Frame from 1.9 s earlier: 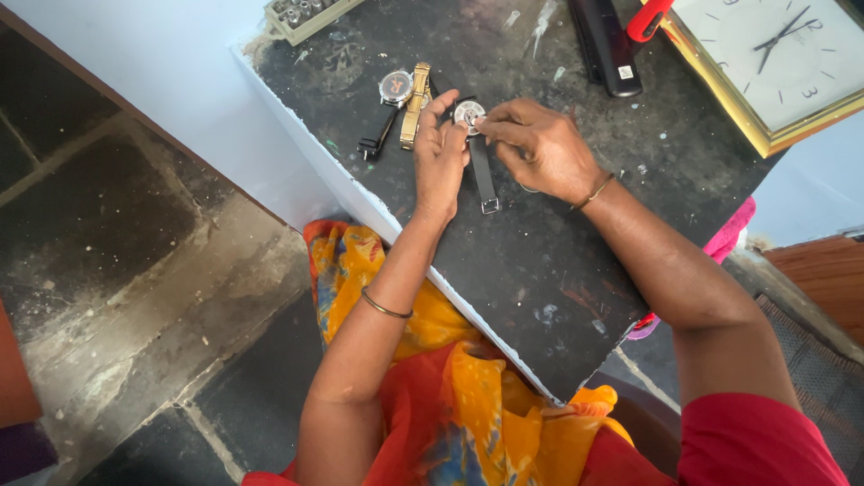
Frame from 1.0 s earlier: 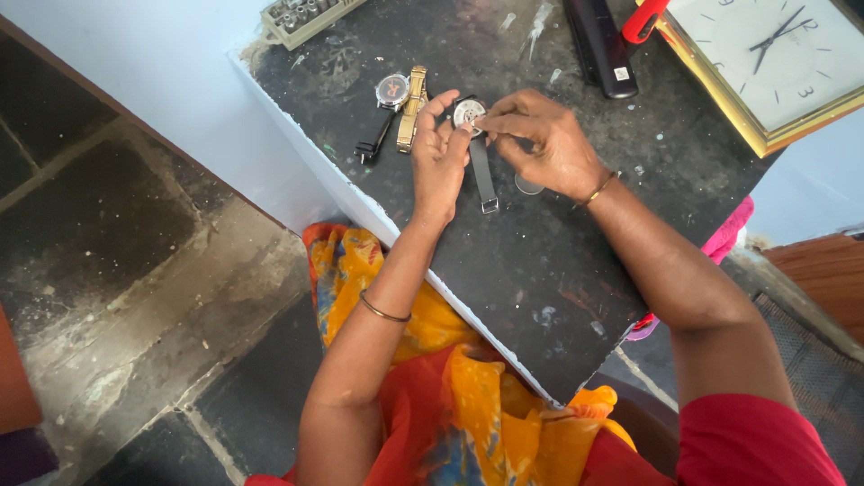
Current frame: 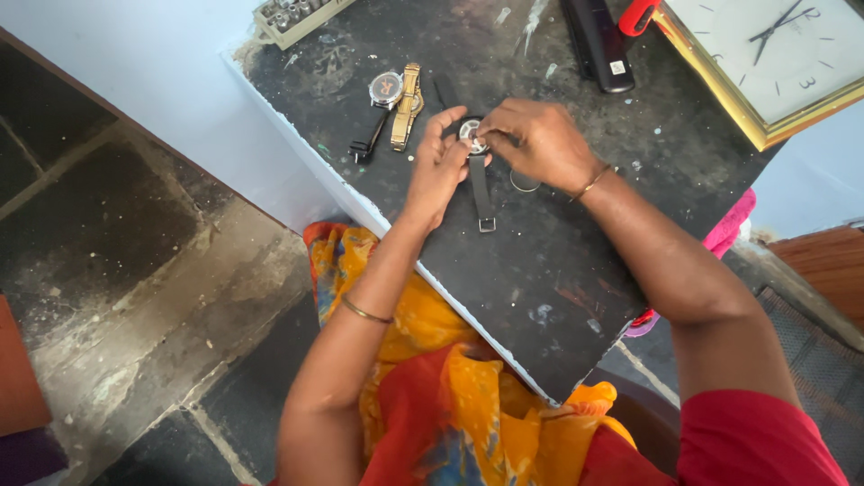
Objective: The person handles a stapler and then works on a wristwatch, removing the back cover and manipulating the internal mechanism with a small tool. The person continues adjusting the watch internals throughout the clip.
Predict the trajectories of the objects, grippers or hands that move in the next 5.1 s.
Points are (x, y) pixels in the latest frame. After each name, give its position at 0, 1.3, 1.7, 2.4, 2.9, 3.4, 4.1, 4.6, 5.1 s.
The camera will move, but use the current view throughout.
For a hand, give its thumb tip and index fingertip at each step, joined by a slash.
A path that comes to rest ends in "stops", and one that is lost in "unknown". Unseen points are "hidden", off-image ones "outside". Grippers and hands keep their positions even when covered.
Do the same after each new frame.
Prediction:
wristwatch with dark grey strap and open back: (474, 136) (469, 145) (467, 145) (467, 143) (467, 143) (465, 143) (452, 135) (455, 136) (461, 139)
left hand: (468, 143)/(464, 111) (467, 156)/(461, 119) (465, 157)/(459, 119) (465, 153)/(456, 117) (465, 156)/(456, 118) (465, 156)/(456, 118) (451, 150)/(438, 112) (454, 151)/(443, 113) (461, 155)/(449, 116)
right hand: (489, 138)/(486, 129) (484, 149)/(474, 140) (483, 153)/(476, 145) (482, 144)/(476, 134) (478, 151)/(474, 137) (479, 153)/(471, 143) (483, 157)/(457, 140) (484, 144)/(471, 136) (477, 147)/(470, 138)

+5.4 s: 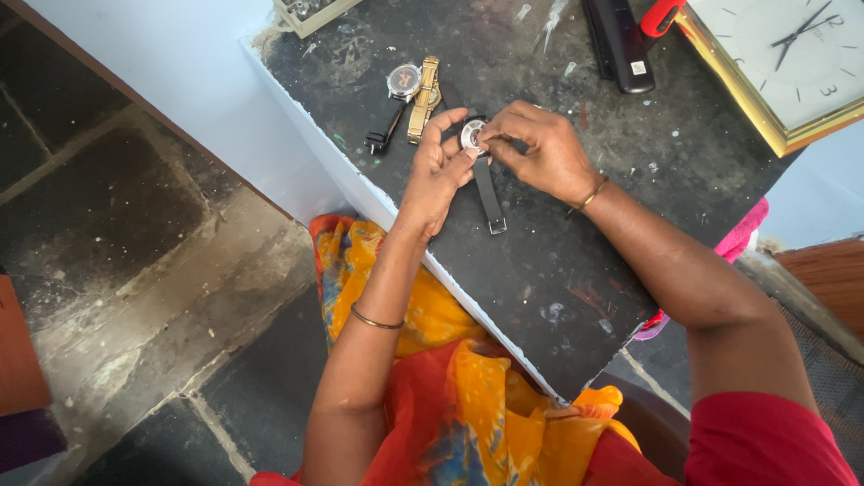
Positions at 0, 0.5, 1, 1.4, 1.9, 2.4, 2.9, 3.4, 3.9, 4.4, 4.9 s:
right hand: (490, 145)/(485, 136) (489, 145)/(483, 137) (486, 144)/(489, 132) (481, 144)/(494, 117) (484, 143)/(485, 133) (484, 142)/(483, 134) (490, 140)/(483, 136) (488, 143)/(484, 137) (485, 147)/(483, 141) stops

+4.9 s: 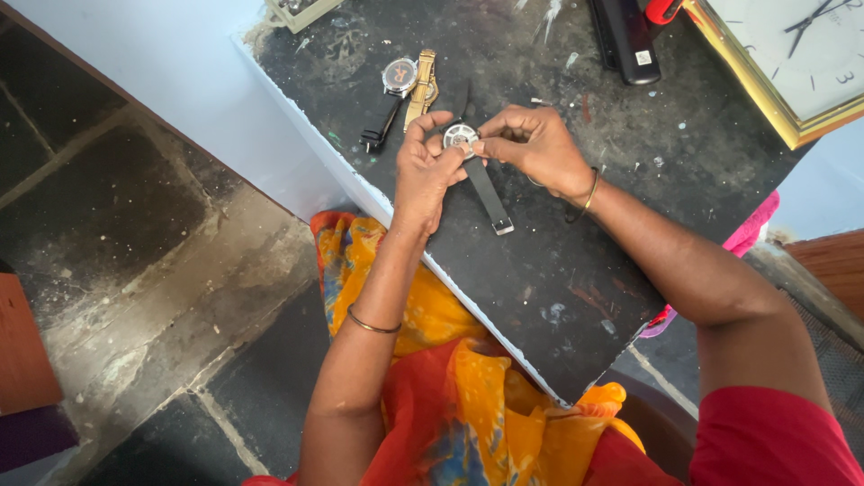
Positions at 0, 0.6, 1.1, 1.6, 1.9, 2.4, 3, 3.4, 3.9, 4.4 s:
small thin metal pin tool: (540, 101) (540, 101) (540, 101) (540, 101) (540, 101) (540, 101) (512, 105) (486, 136) (482, 146) (483, 144)
left hand: (462, 145)/(448, 115) (465, 141)/(455, 110) (465, 140)/(454, 110) (465, 144)/(455, 113) (462, 144)/(453, 113) (466, 144)/(457, 113) (469, 144)/(468, 113) stops
right hand: (480, 147)/(479, 141) (482, 142)/(479, 137) (481, 143)/(476, 138) (478, 147)/(479, 142) (510, 110)/(512, 110) (550, 96)/(553, 84) (519, 108)/(521, 99) (501, 138)/(490, 127) (496, 143)/(483, 137) (494, 144)/(481, 136)

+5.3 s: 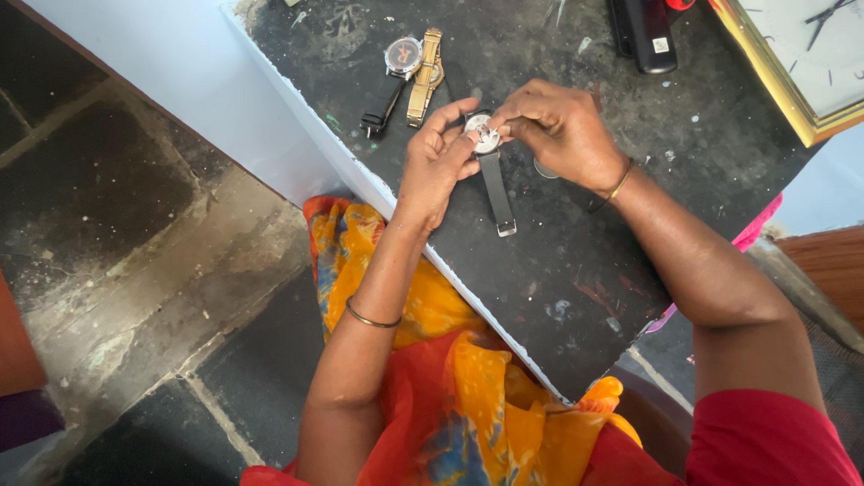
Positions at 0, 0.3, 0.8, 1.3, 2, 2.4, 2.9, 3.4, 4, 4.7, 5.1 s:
right hand: (504, 125)/(493, 120) (503, 130)/(490, 122) (503, 133)/(490, 125) (504, 128)/(491, 120) (504, 134)/(491, 123) (503, 129)/(491, 121) (505, 116)/(498, 108) (500, 137)/(500, 128) (496, 147)/(491, 129) stops

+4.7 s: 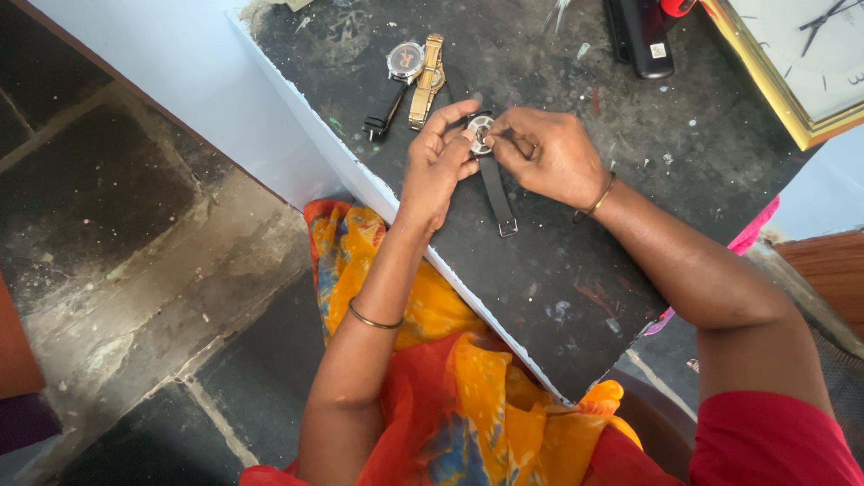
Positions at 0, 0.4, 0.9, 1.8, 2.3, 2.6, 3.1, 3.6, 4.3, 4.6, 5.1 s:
small thin metal pin tool: (487, 138) (487, 138) (487, 138) (487, 139) (502, 116) (512, 102) (502, 116) (499, 118) (496, 119) (493, 126) (491, 129)
right hand: (493, 144)/(495, 132) (495, 145)/(494, 132) (498, 147)/(491, 131) (497, 144)/(489, 133) (497, 161)/(480, 141) (520, 110)/(515, 102) (510, 122)/(511, 121) (508, 120)/(507, 118) (506, 120)/(506, 117) (501, 132)/(498, 124) (498, 137)/(496, 126)

